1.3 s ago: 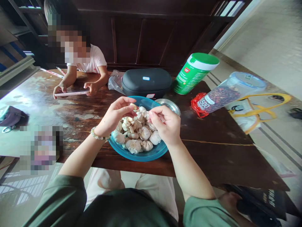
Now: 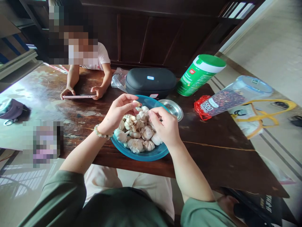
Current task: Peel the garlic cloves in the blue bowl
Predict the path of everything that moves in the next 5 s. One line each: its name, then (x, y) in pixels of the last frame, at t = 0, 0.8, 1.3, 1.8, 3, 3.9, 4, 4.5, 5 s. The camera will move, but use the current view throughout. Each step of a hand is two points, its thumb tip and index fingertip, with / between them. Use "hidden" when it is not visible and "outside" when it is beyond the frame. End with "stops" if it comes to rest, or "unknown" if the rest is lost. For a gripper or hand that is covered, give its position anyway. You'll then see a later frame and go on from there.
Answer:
small garlic clove: (138, 109) (140, 109) (141, 111) (142, 113) stops
left hand: (139, 104)/(138, 99) (141, 110)/(140, 101) (143, 115)/(143, 104) (146, 117)/(146, 109) (145, 119)/(150, 110) (145, 120)/(151, 112) (145, 119)/(151, 112) (145, 120)/(151, 113) (145, 119)/(150, 109)

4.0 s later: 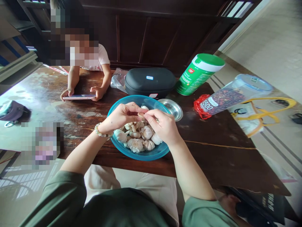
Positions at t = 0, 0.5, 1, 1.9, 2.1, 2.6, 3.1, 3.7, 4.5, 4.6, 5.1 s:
right hand: (146, 115)/(145, 119) (146, 115)/(146, 118) (147, 115)/(146, 118) (148, 116)/(144, 114) (149, 115)/(146, 116) (149, 115)/(147, 116) (151, 113)/(149, 115) (153, 113)/(151, 115) (151, 114)/(149, 112) (150, 115)/(147, 111) (152, 115)/(149, 117)

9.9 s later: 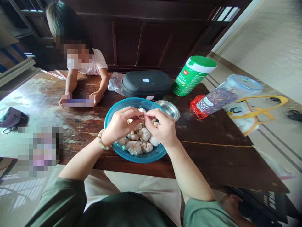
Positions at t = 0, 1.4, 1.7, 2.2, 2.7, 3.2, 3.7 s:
small garlic clove: (142, 117) (142, 117) (141, 117) (140, 116) (141, 118) (140, 117) (137, 111)
left hand: (141, 120)/(144, 115) (141, 119)/(146, 114) (139, 121)/(148, 117) (140, 119)/(141, 114) (142, 119)/(145, 115) (142, 120)/(145, 115) (138, 112)/(141, 108)

